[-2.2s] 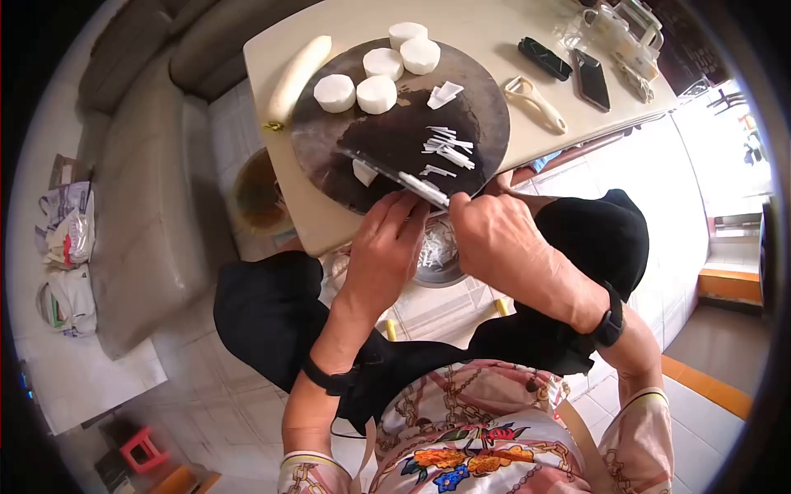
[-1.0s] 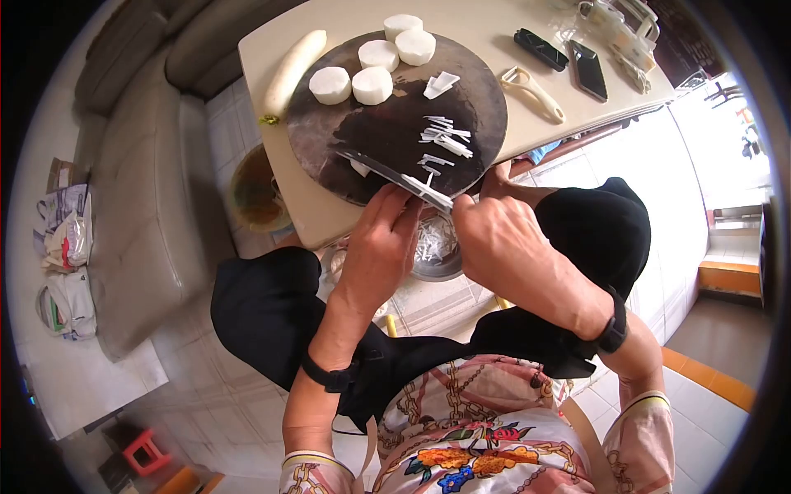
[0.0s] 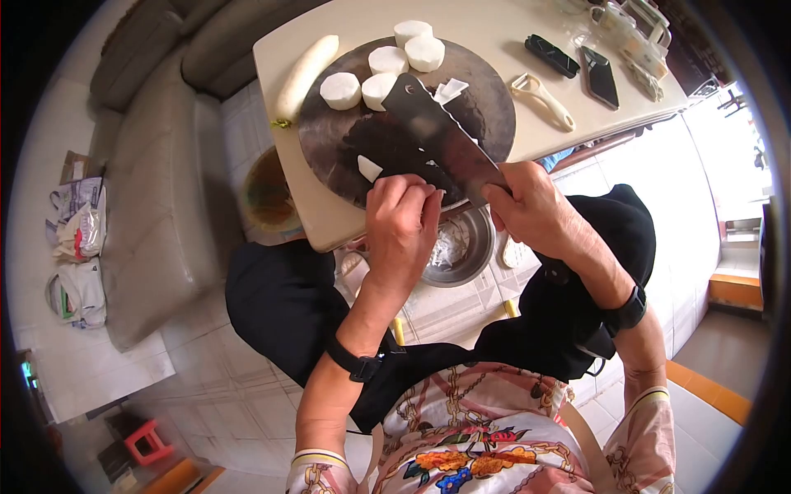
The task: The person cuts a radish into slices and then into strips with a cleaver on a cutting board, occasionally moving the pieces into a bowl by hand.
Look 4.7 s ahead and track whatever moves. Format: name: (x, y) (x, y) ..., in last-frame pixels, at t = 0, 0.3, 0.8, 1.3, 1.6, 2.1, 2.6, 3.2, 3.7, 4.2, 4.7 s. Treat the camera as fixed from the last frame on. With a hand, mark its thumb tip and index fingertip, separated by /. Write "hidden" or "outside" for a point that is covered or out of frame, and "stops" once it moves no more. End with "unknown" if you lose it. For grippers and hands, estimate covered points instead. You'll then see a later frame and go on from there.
steel cleaver: (442, 136) (442, 121) (425, 168) (423, 187) (411, 176) (420, 187) (422, 174) (436, 191) (451, 151) (442, 143) (501, 118)
left hand: (437, 196)/(433, 190) (419, 192)/(418, 177) (416, 201)/(421, 188) (417, 208)/(422, 193) (419, 210)/(424, 193) (421, 213)/(422, 197) (421, 211)/(423, 193) (421, 211)/(422, 196) (422, 209)/(420, 192) (384, 161)/(411, 144) (411, 154)/(433, 138)
right hand: (490, 190)/(502, 199) (498, 179)/(508, 191) (492, 221)/(495, 219) (511, 245)/(500, 226) (491, 229)/(492, 219) (507, 247)/(506, 234) (497, 234)/(500, 226) (500, 244)/(507, 235) (503, 203)/(511, 207) (492, 197)/(492, 219) (560, 170)/(569, 177)

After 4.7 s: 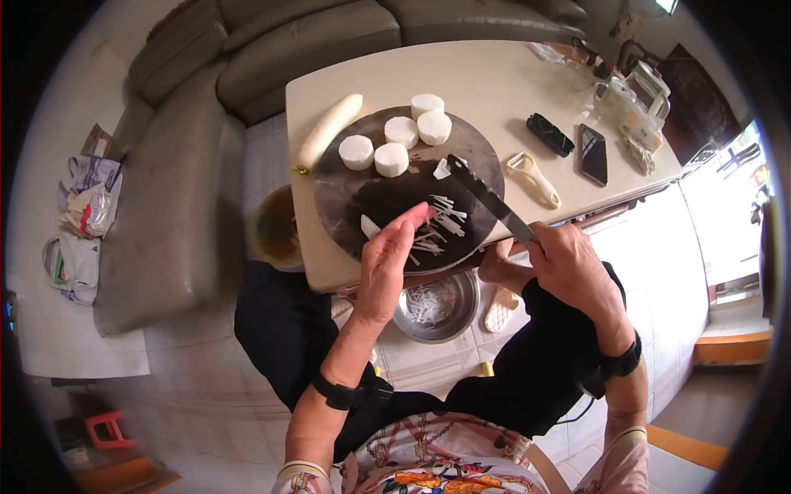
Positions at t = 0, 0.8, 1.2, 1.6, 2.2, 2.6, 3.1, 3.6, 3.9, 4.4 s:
steel cleaver: (488, 198) (444, 240) (456, 294) (478, 255) (497, 255) (493, 274) (485, 282) (499, 265) (500, 268) (504, 261)
bunch of radish strips: (441, 222) (426, 246) (418, 285) (430, 289) (448, 284) (470, 296) (468, 296) (449, 299) stops
left hand: (407, 222)/(428, 209) (383, 276)/(397, 278) (391, 277)/(401, 275) (413, 279)/(422, 276) (440, 271)/(437, 268) (463, 288)/(460, 280) (466, 288)/(464, 279) (439, 296)/(439, 290) (421, 297)/(421, 288) (420, 299)/(414, 291)
right hand: (533, 245)/(541, 252) (510, 271)/(498, 255) (520, 308)/(509, 302) (535, 299)/(538, 301) (548, 301)/(551, 308) (544, 312)/(551, 311) (534, 317)/(523, 305) (539, 305)/(537, 299) (540, 302)/(531, 288) (540, 300)/(534, 284)

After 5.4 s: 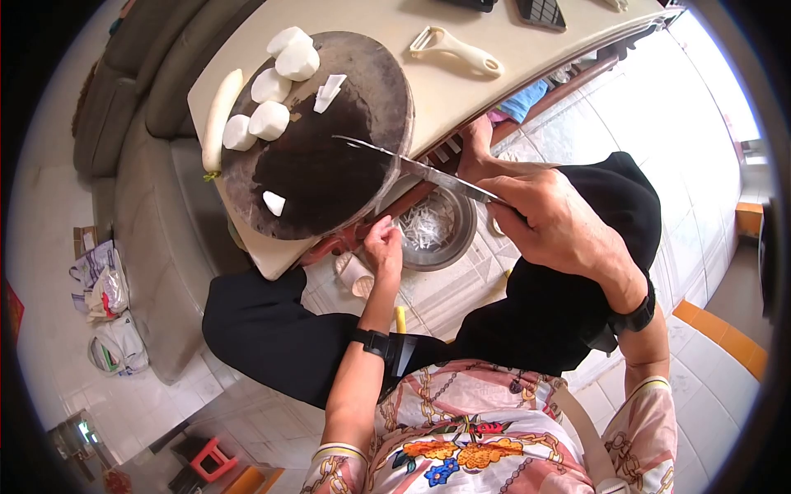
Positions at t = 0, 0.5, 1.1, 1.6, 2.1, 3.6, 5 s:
steel cleaver: (423, 172) (432, 104) (436, 60) (410, 80) (400, 95) (403, 94) (412, 93)
thin radish slices: (329, 93) (329, 93) (333, 88) (317, 182) (320, 185) (322, 192) (322, 196)
left hand: (395, 226)/(385, 216) (377, 173)/(375, 151) (338, 100)/(337, 86) (316, 190)/(325, 163) (314, 164)/(320, 151) (319, 191)/(311, 172) (320, 199)/(314, 191)
right hand: (497, 211)/(480, 189) (499, 179)/(504, 184) (480, 145)/(486, 153) (461, 158)/(477, 166) (452, 162)/(460, 164) (457, 167)/(474, 172) (471, 166)/(485, 170)

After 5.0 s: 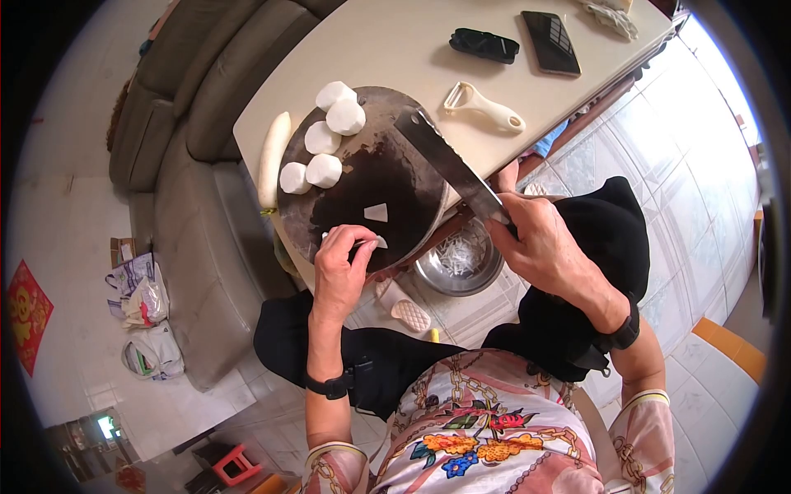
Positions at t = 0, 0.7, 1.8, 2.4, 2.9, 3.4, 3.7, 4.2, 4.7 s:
steel cleaver: (450, 164) (449, 166) (450, 171) (449, 175) stops
thin radish slices: (376, 242) (376, 247) (380, 249) (352, 248) (366, 250) (372, 253) stops
thin radish slice: hidden (375, 236) (381, 244) (370, 229) (370, 229) (369, 227) (361, 221) (370, 231) (373, 232)
left hand: (374, 245)/(369, 238) (375, 261)/(376, 245) (388, 269)/(386, 255) (353, 254)/(345, 229) (354, 248)/(350, 245) (369, 238)/(362, 220) (365, 231)/(361, 212) (363, 228)/(359, 219) (363, 231)/(354, 224)
right hand: (496, 227)/(507, 228) (494, 227)/(507, 226) (493, 230)/(503, 225) (493, 231)/(500, 223) (493, 233)/(499, 224) (492, 233)/(498, 224) (496, 233)/(501, 225) (494, 236)/(497, 222) (496, 237)/(494, 215)

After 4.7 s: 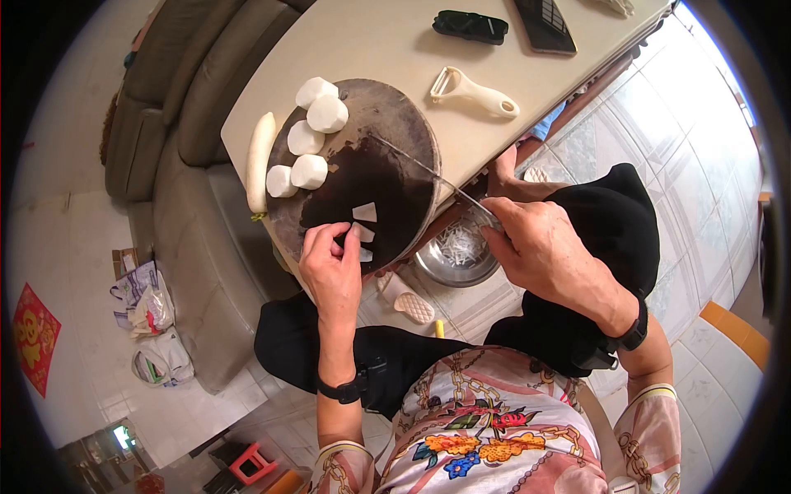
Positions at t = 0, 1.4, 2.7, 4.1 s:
left hand: (352, 232)/(343, 226) (362, 256)/(354, 236) (366, 264)/(359, 248) (324, 251)/(309, 235)

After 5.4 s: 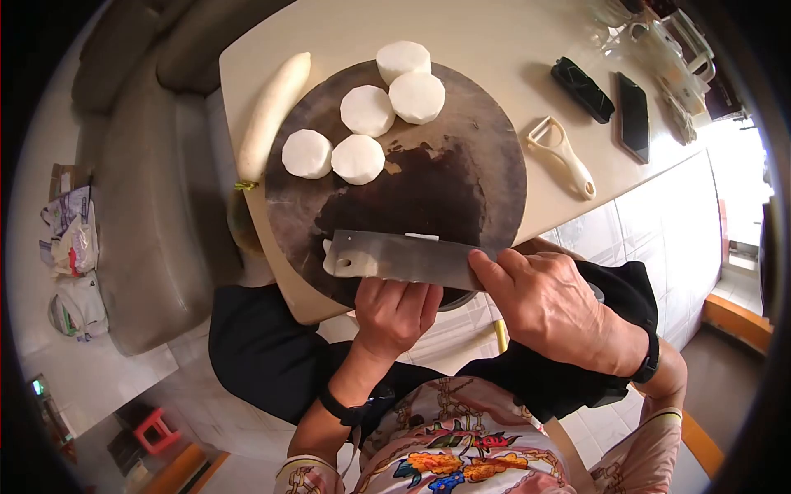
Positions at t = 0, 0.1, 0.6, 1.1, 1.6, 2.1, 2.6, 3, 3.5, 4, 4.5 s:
steel cleaver: (405, 259) (399, 258) (388, 257) (384, 255) (385, 242) (393, 261) (384, 259) (377, 250) (383, 256) (397, 262) (397, 245)
right hand: (503, 294)/(486, 251) (498, 293)/(480, 248) (485, 304)/(469, 255) (487, 303)/(465, 255) (485, 294)/(463, 246) (489, 313)/(478, 267) (485, 310)/(475, 270) (480, 303)/(461, 262) (482, 309)/(468, 272) (494, 317)/(489, 290) (491, 309)/(490, 297)

